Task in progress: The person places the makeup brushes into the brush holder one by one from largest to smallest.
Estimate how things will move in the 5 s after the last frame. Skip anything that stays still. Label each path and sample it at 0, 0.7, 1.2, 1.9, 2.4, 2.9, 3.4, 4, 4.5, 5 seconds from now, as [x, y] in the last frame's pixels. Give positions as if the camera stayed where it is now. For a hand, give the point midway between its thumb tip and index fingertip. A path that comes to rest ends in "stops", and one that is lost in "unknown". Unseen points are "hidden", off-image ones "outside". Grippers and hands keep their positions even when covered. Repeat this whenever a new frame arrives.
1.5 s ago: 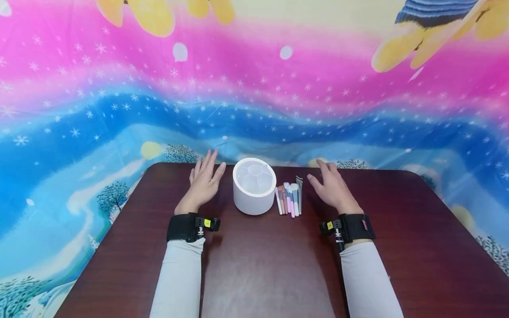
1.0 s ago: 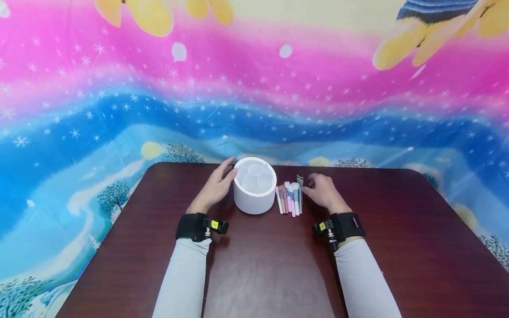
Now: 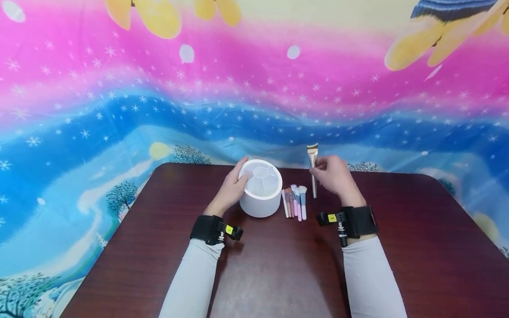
gold flat makeup brush: [313, 170] [295, 153] [284, 160] [282, 168] [272, 164] stops
white brush with cream bristles: [303, 202] [303, 202] [303, 202] [303, 202] [303, 202] [303, 202] [303, 202] [306, 203] [310, 196] [312, 182]
right hand: [315, 169] [297, 154] [285, 163] [283, 171] [295, 162] [309, 167] [311, 196] [311, 203] [314, 196] [315, 181]

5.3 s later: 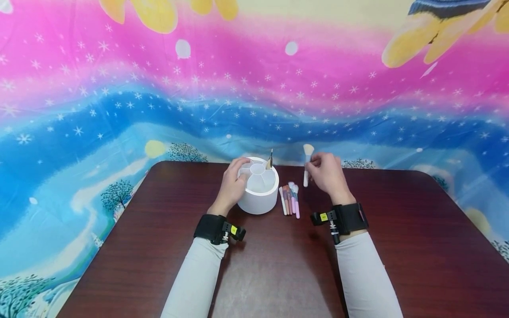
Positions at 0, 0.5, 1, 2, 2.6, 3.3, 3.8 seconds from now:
white brush with cream bristles: [307, 165] [301, 160] [289, 156] [282, 159] [278, 164] [272, 167] [272, 167]
right hand: [309, 164] [304, 159] [294, 154] [286, 157] [280, 165] [288, 159] [297, 167]

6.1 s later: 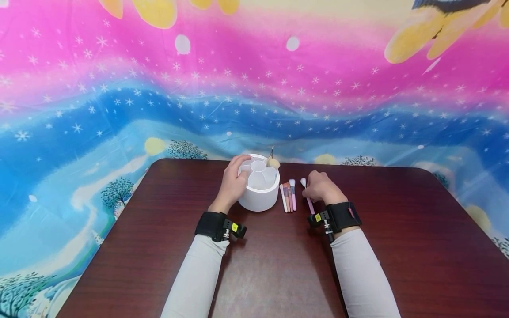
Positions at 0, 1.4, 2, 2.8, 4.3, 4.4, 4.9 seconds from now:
larger pink makeup brush: [308, 196] [302, 171] [291, 164] [283, 164] [276, 177] stops
right hand: [309, 196] [301, 168] [293, 161] [285, 163] [301, 176] [301, 178] [300, 191]

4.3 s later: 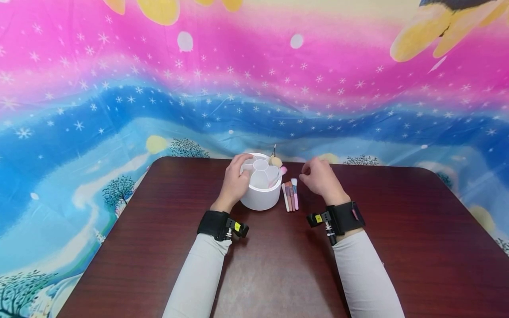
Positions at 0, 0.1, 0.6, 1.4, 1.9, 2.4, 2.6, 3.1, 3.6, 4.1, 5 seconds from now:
smaller pink makeup brush: [295, 193] [295, 193] [295, 193] [300, 194] [302, 192] [307, 176] [306, 170] [301, 158] [294, 159] [285, 165] [278, 174]
right hand: [303, 175] [304, 177] [303, 190] [306, 193] [306, 191] [308, 177] [308, 169] [303, 158] [296, 160] [287, 167] [288, 169]

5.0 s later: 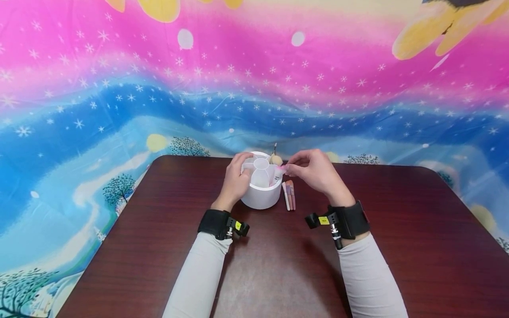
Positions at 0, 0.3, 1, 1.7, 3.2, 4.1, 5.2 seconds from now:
slim rose-brown makeup brush: [293, 195] [293, 195] [293, 195] [298, 195] [303, 178] [292, 164] [275, 171]
right hand: [288, 168] [295, 164] [298, 185] [300, 194] [304, 176] [294, 165] [276, 171]

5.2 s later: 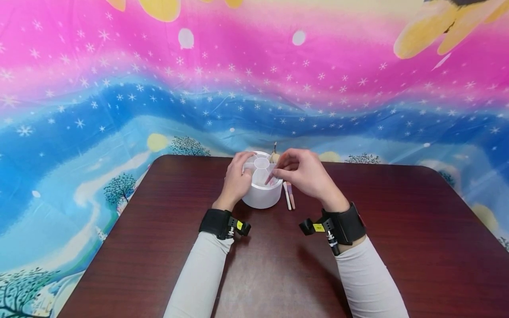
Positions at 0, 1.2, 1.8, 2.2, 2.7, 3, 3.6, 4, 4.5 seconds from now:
small brush with orange bristles: [291, 195] [291, 195] [291, 195] [291, 195] [295, 194] [298, 193] [302, 175] [303, 161] [288, 161]
right hand: [277, 171] [281, 170] [292, 166] [297, 180] [298, 194] [299, 192] [304, 179] [303, 161] [289, 162]

